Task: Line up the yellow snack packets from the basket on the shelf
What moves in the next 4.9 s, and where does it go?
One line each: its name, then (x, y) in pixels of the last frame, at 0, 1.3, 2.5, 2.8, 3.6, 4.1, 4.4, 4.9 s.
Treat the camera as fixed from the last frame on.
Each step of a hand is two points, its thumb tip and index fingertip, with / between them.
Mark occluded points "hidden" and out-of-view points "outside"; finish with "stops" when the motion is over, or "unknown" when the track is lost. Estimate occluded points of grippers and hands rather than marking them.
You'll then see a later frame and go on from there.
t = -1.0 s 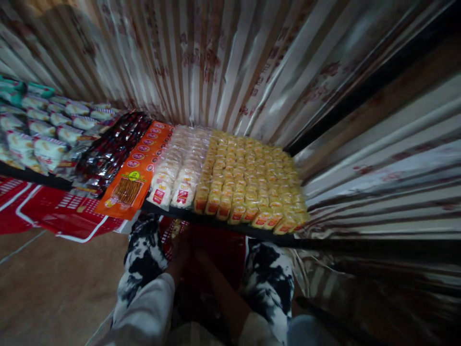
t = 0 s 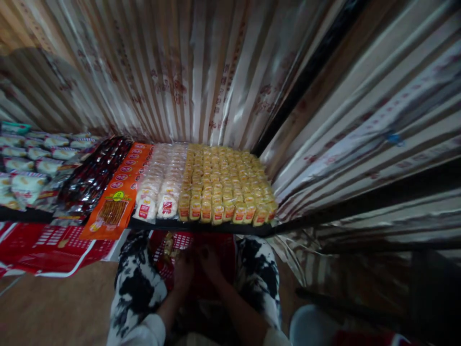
yellow snack packet with red label: hidden (244, 227) (242, 214) (242, 213) (240, 211) stops
right hand: (199, 250)/(196, 251) (256, 258)/(252, 240) (257, 246)/(255, 230) (257, 245)/(254, 228) (251, 240)/(252, 224) stops

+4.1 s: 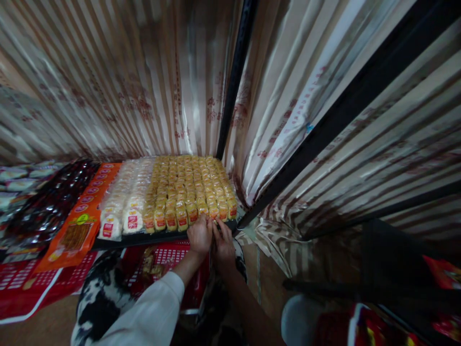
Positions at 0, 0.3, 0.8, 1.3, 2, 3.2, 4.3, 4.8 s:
left hand: (209, 219)/(208, 222) (209, 221)/(207, 223) (204, 225)/(206, 216) (205, 231)/(207, 218) (206, 227)/(207, 214) (213, 232)/(215, 218) stops
right hand: (212, 235)/(211, 220) (212, 236)/(211, 221) (213, 236)/(212, 221) (213, 235)/(211, 219) (212, 233)/(211, 216) (219, 235)/(218, 217) (221, 227)/(221, 209) (219, 226)/(220, 210)

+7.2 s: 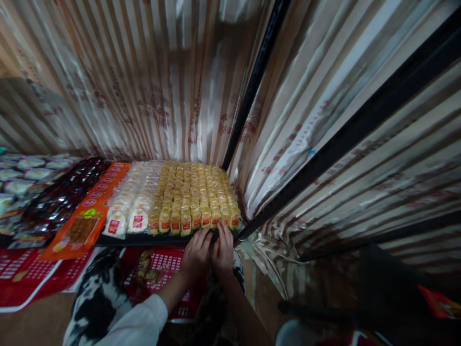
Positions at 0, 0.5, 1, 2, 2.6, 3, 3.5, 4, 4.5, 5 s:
left hand: (210, 244)/(213, 234) (183, 245)/(187, 230) (183, 242)/(187, 228) (184, 238)/(187, 224) (180, 240)/(182, 226) (179, 238)/(181, 222) (181, 234)/(181, 219) (184, 234)/(186, 222) (185, 231)/(186, 221) (184, 231)/(183, 217)
right hand: (218, 240)/(219, 223) (193, 241)/(191, 224) (190, 238)/(189, 223) (191, 234)/(190, 219) (191, 237)/(188, 220) (194, 238)/(190, 220) (191, 236)/(190, 220) stops

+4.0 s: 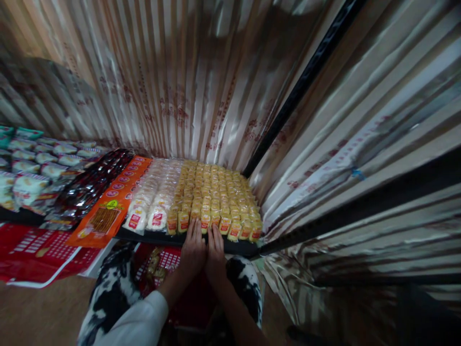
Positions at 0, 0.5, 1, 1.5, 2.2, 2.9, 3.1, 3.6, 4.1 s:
left hand: (202, 240)/(204, 228) (203, 238)/(205, 227) (202, 237)/(202, 222) (203, 235)/(199, 218) (203, 234)/(199, 217) (199, 237)/(199, 220) (198, 240)/(202, 223) (189, 241)/(187, 224) (193, 239)/(187, 223)

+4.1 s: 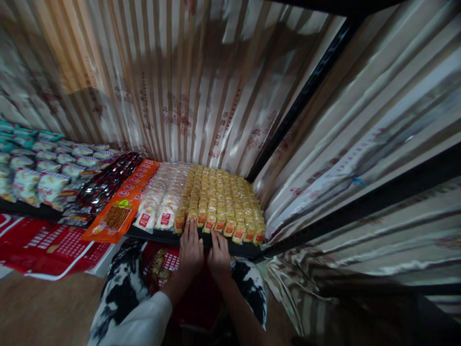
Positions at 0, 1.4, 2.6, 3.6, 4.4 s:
left hand: (200, 239)/(195, 223) (199, 236)/(196, 220) (184, 237)/(182, 220) (185, 232)/(185, 217) (184, 231)/(184, 217)

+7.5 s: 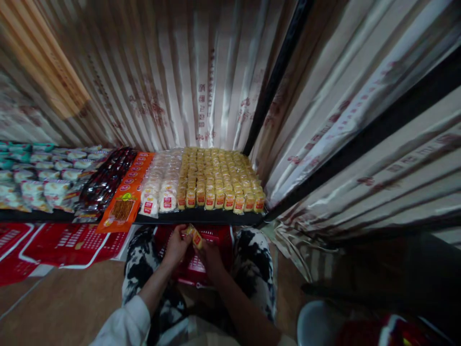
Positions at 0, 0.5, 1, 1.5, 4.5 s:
yellow snack packet with red label: (195, 237) (196, 213) (200, 202) stops
yellow snack packet with red label: hidden hidden hidden (176, 239) (187, 242)
left hand: (191, 235)/(187, 227) (194, 212)/(194, 203) (198, 202)/(200, 193) (199, 212)/(198, 203) (181, 243)/(184, 245)

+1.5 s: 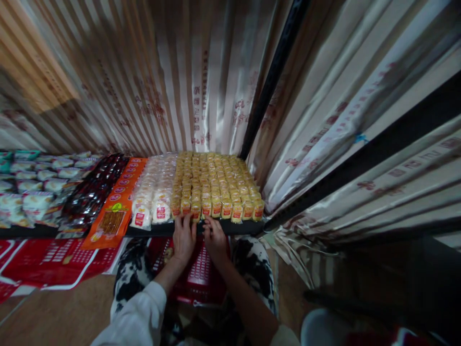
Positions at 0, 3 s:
yellow snack packet with red label: (169, 254) (182, 255)
left hand: (194, 222)/(193, 213) (175, 256)/(179, 259)
right hand: (208, 227)/(204, 216) (187, 253)/(186, 255)

